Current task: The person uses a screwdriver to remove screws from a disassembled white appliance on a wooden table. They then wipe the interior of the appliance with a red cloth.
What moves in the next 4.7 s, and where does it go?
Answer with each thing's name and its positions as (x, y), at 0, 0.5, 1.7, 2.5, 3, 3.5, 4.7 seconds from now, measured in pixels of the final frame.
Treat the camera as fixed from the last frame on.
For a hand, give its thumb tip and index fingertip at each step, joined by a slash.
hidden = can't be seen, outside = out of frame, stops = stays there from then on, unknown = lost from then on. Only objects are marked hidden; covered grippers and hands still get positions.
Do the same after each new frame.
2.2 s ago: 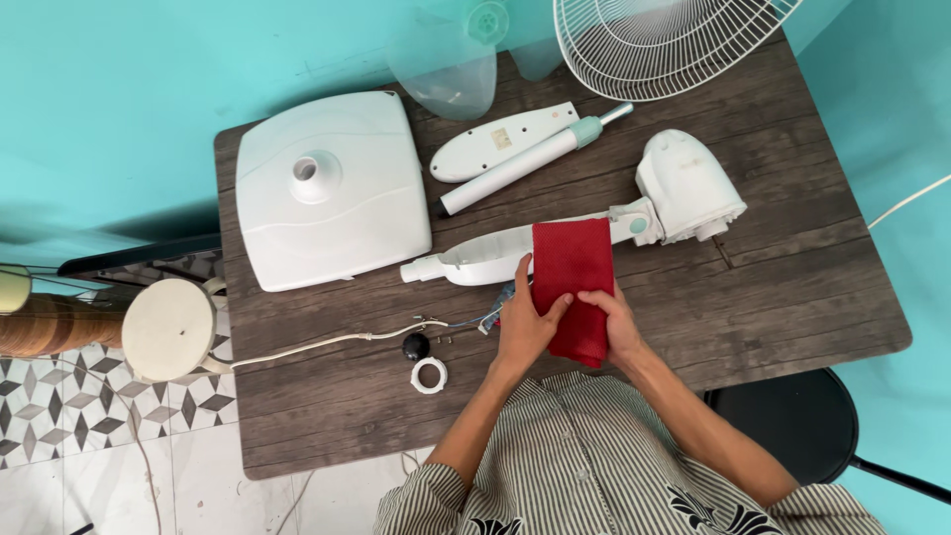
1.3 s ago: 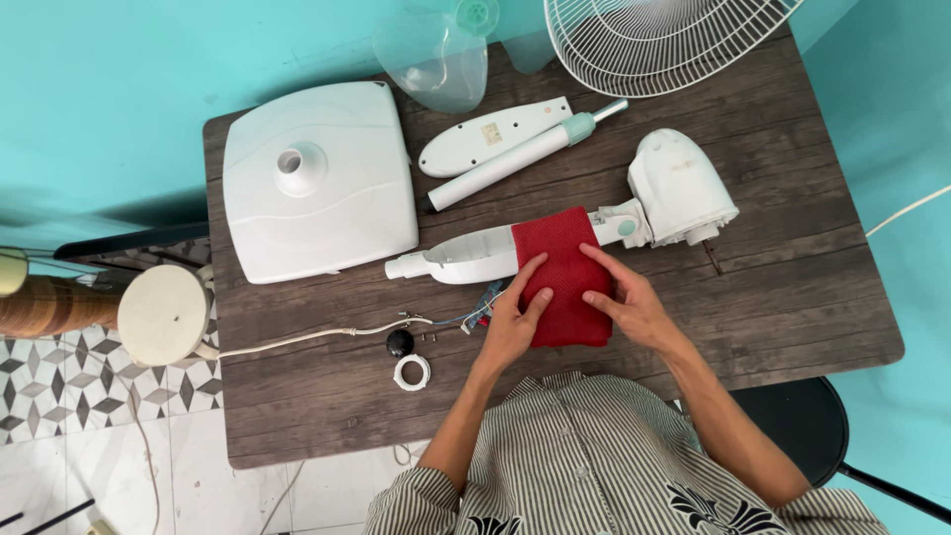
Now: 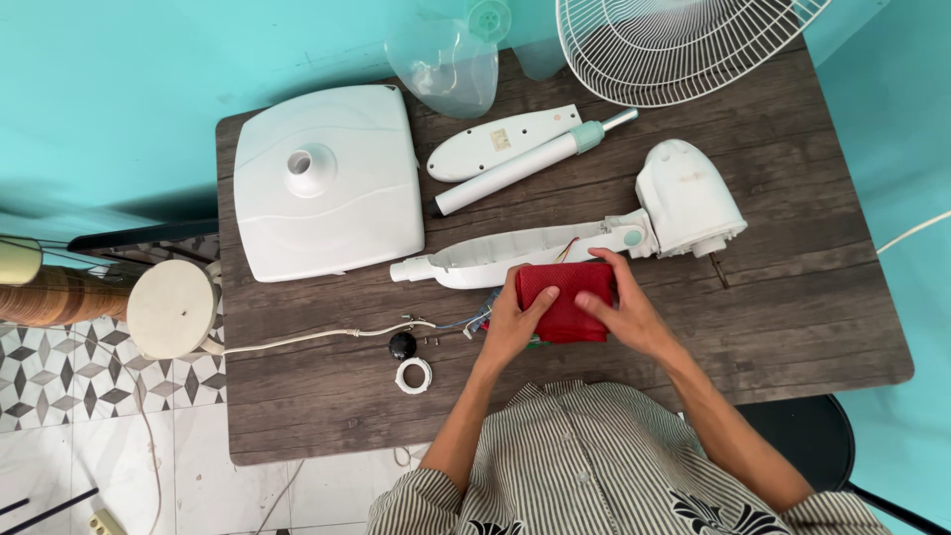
red cloth: (566, 299) (566, 292) (563, 293) (633, 235) (616, 241) (623, 238) (623, 236)
left hand: (553, 288)/(538, 269) (554, 298)/(536, 272) (557, 282)/(555, 270) (560, 283)/(539, 244) stops
right hand: (578, 298)/(590, 252) (580, 294)/(585, 264) (567, 317)/(568, 275) (608, 269)/(629, 220) (583, 267)/(612, 225) (594, 270)/(613, 216) (600, 271)/(598, 220)

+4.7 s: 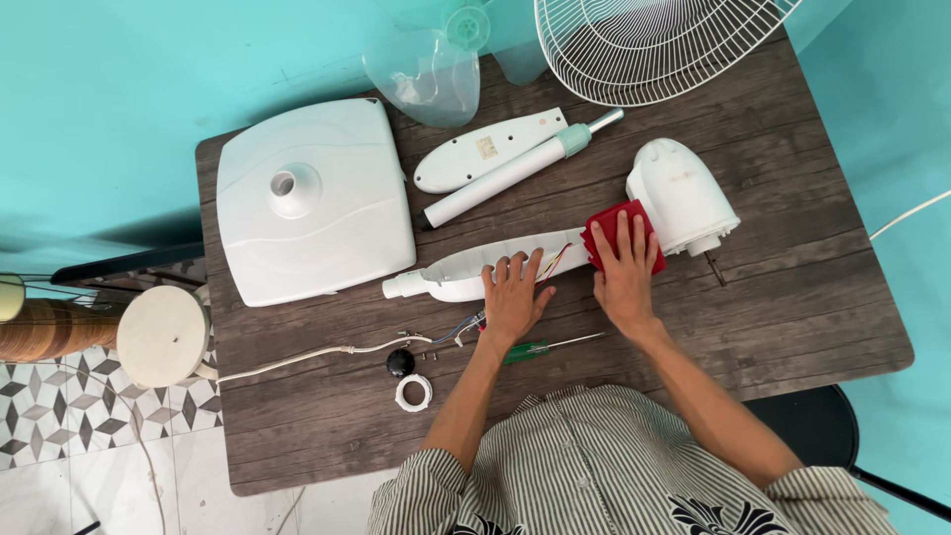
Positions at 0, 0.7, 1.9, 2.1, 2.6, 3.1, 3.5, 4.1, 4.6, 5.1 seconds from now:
red cloth: (621, 238) (615, 261) (628, 233) (625, 237) (624, 243) (621, 229) (616, 237) (615, 233) (604, 244) (608, 237)
left hand: (553, 291)/(538, 250) (566, 280)/(549, 241) (544, 278)/(521, 251) (544, 277)/(522, 252) stops
right hand: (601, 274)/(596, 224) (599, 295)/(589, 250) (603, 265)/(618, 216) (603, 273)/(618, 225) (625, 273)/(637, 234) (583, 248)/(610, 216) (579, 264)/(591, 225) (589, 252)/(598, 218) (572, 257)/(582, 226) (578, 255)/(589, 221)

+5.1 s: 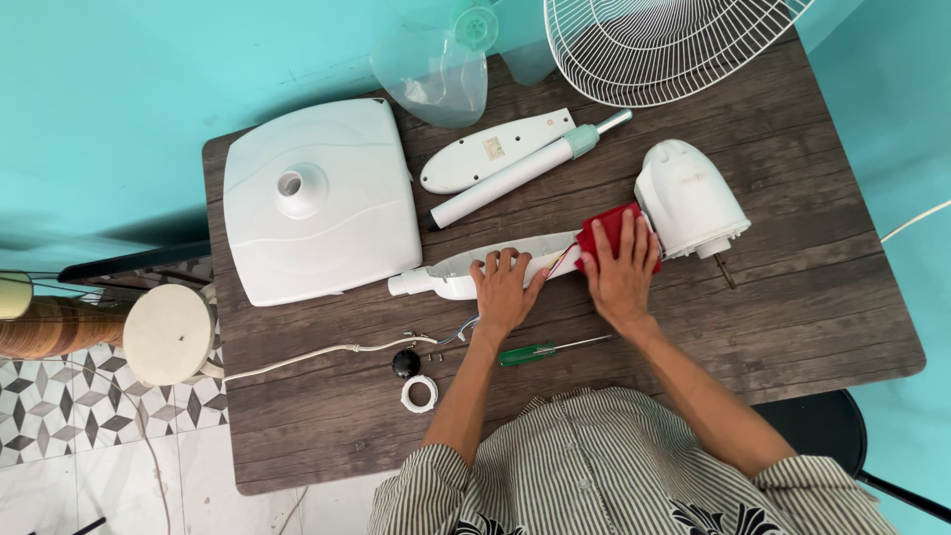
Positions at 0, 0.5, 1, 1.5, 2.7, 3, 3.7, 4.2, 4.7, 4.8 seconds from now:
red cloth: (617, 238) (624, 237) (627, 240) (616, 237) (615, 243) (591, 256) (616, 245) (593, 257) (571, 266) (575, 261)
left hand: (545, 272)/(528, 258) (544, 271)/(528, 260) (544, 272)/(528, 260) (542, 271)/(527, 260) (530, 261)/(525, 255) (529, 259)/(521, 264) (532, 267)/(527, 259) (533, 260)/(530, 260) (523, 256)/(520, 262) (522, 254)/(518, 261)
right hand: (586, 255)/(598, 221) (598, 252)/(613, 220) (601, 252)/(613, 220) (583, 242)/(597, 213) (584, 256)/(602, 224) (559, 275)/(572, 242) (585, 267)/(604, 231) (561, 284)/(571, 247) (541, 297)/(546, 261) (552, 289)/(560, 252)

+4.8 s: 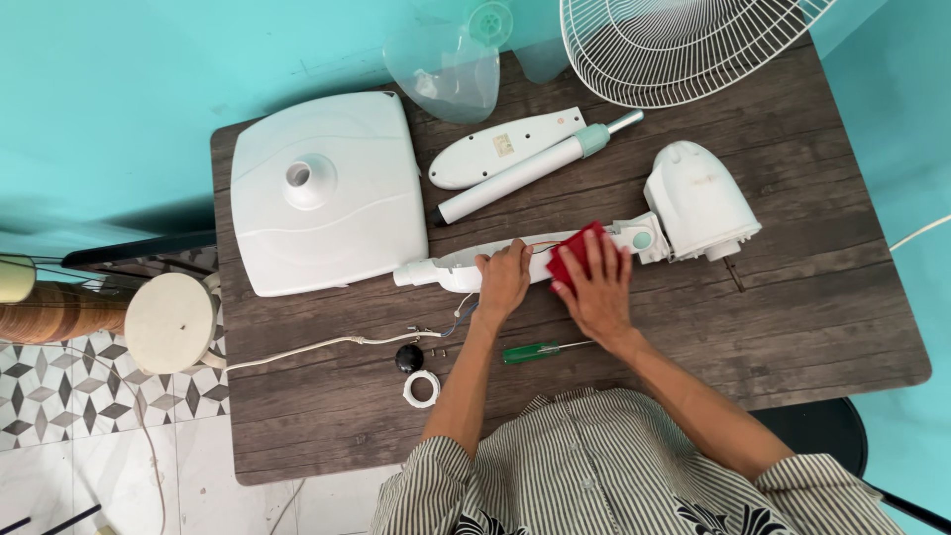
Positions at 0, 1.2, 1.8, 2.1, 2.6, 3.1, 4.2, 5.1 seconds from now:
red cloth: (581, 256) (572, 252) (599, 243) (607, 240) (567, 249) (591, 246) (581, 248) (630, 257)
left hand: (528, 247)/(523, 255) (523, 270)/(521, 243) (524, 270)/(522, 242) (534, 286)/(522, 242) (524, 283)/(521, 241) stops
right hand: (556, 283)/(566, 246) (538, 275)/(551, 239) (570, 261)/(585, 225) (574, 256)/(591, 222) (534, 269)/(542, 233) (563, 269)/(575, 233) (555, 269)/(566, 235) (607, 272)/(624, 240)

